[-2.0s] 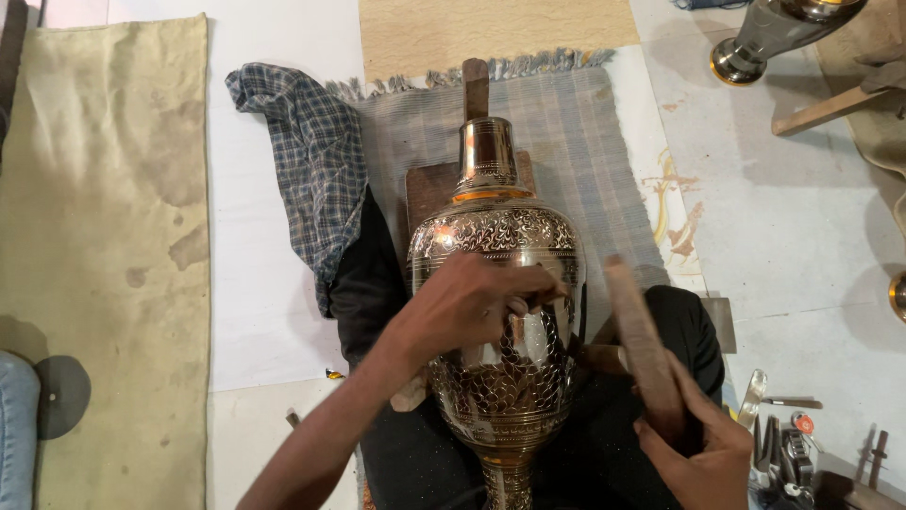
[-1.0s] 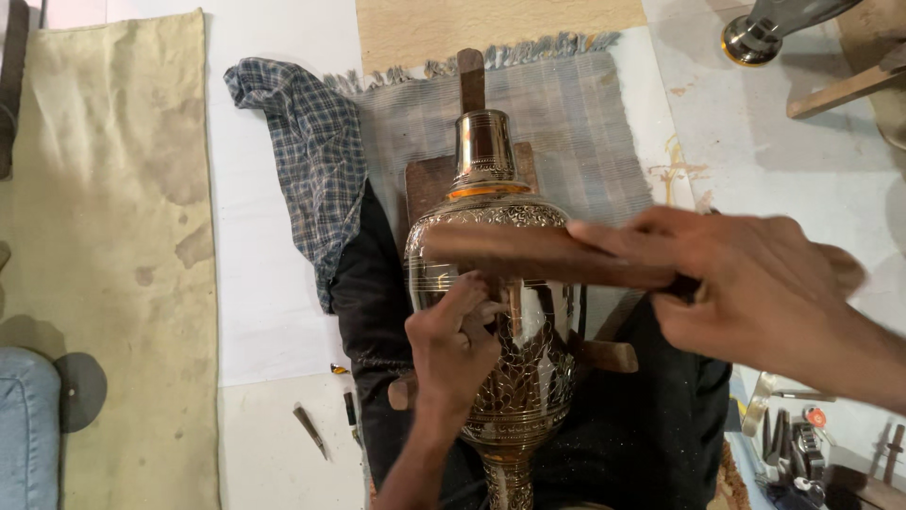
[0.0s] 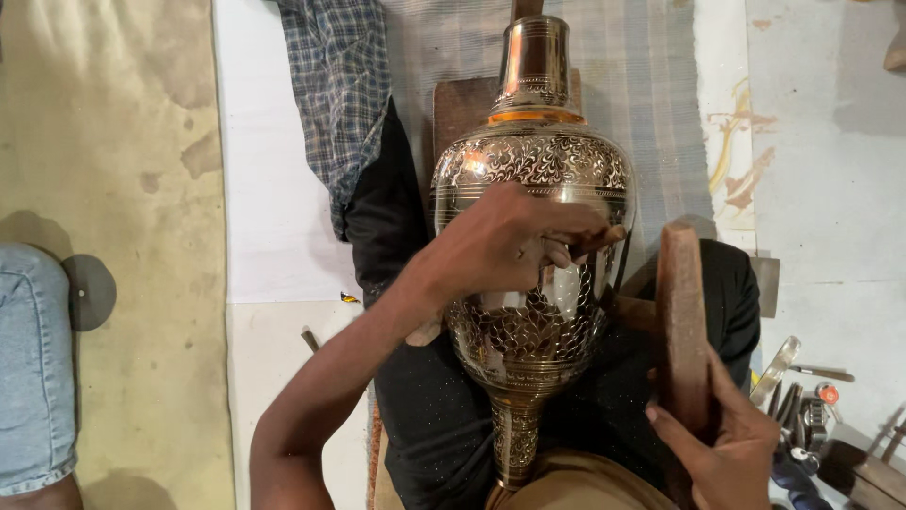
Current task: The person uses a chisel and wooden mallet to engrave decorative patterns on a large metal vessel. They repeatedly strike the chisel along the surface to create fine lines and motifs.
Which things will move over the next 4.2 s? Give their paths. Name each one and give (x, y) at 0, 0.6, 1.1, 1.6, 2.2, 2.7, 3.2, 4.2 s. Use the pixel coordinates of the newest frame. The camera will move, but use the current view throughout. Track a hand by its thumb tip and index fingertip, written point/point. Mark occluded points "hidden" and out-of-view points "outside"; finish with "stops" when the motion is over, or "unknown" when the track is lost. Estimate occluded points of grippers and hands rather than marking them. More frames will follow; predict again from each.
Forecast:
wooden stick mallet: (684, 347) (733, 320) (718, 336) (683, 350) (673, 291) (629, 222) (611, 246) (654, 338)
small metal chisel: (592, 237) (617, 271) (620, 279) (609, 292) (557, 256) (491, 255) (521, 253) (568, 285)
left hand: (546, 245)/(603, 225) (583, 264)/(624, 254) (572, 263)/(627, 264) (571, 274)/(617, 283) (509, 264)/(563, 250) (486, 266)/(497, 235) (507, 248)/(525, 233) (526, 278)/(584, 286)
right hand: (653, 405)/(697, 340) (666, 353)/(715, 310) (652, 370)/(690, 333) (664, 389)/(692, 348) (688, 361)/(713, 277) (680, 259)/(578, 151) (627, 322)/(629, 228) (657, 398)/(691, 339)

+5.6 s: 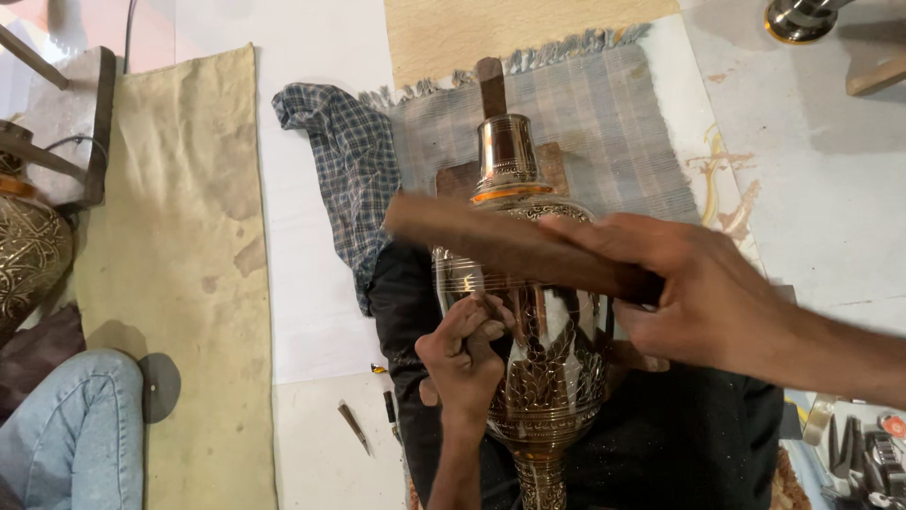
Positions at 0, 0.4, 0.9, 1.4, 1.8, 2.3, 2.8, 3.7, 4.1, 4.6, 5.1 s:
wooden stick mallet: (566, 259) (577, 256) (654, 264) (642, 322) (677, 368) (699, 383) (603, 265) (592, 285) (636, 304) (724, 378) (684, 349)
small metal chisel: (490, 307) (474, 299) (520, 303) (539, 314) (576, 326) (584, 338) (508, 314) (511, 307) (514, 323) (565, 340) (558, 330)
left hand: (484, 315)/(495, 313) (490, 309)/(491, 294) (511, 301)/(526, 294) (513, 310)/(554, 295) (533, 327)/(579, 319) (540, 335)/(584, 326) (491, 319)/(512, 308) (493, 314)/(511, 292) (498, 317)/(525, 295) (522, 341)/(575, 332) (517, 331)/(556, 328)
right hand: (610, 312)/(535, 228) (650, 305)/(564, 225) (662, 336)/(659, 252) (697, 384)/(688, 293) (707, 431)/(708, 362) (719, 441)/(733, 378) (669, 321)/(580, 235) (626, 342)/(597, 254) (672, 343)/(640, 259) (705, 421)/(733, 368) (713, 403)/(722, 333)

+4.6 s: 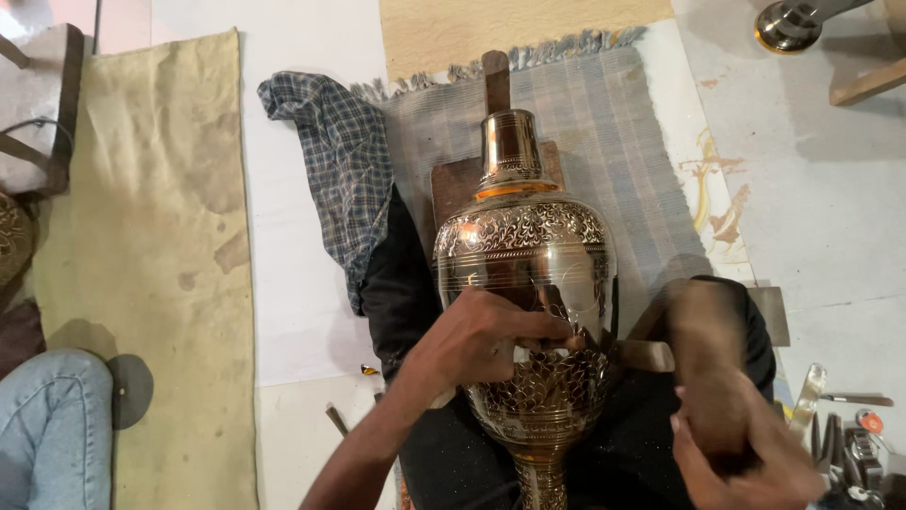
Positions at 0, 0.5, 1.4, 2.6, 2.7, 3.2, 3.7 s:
wooden stick mallet: (711, 380) (673, 351) (554, 283) (576, 272) (601, 296) (623, 314) (648, 340)
small metal chisel: (558, 343) (551, 333) (483, 329) (507, 317) (504, 324) (520, 325) (524, 332)
left hand: (514, 343)/(568, 335) (509, 334)/(549, 331) (483, 334)/(494, 330) (497, 323)/(512, 306) (498, 324)/(516, 311) (501, 331)/(526, 326) (504, 334)/(527, 326)
right hand: (692, 422)/(720, 370) (700, 404)/(710, 335) (624, 306)/(506, 270) (621, 328)/(579, 245) (618, 345)/(573, 269) (655, 375)/(625, 300) (675, 394)/(648, 312)

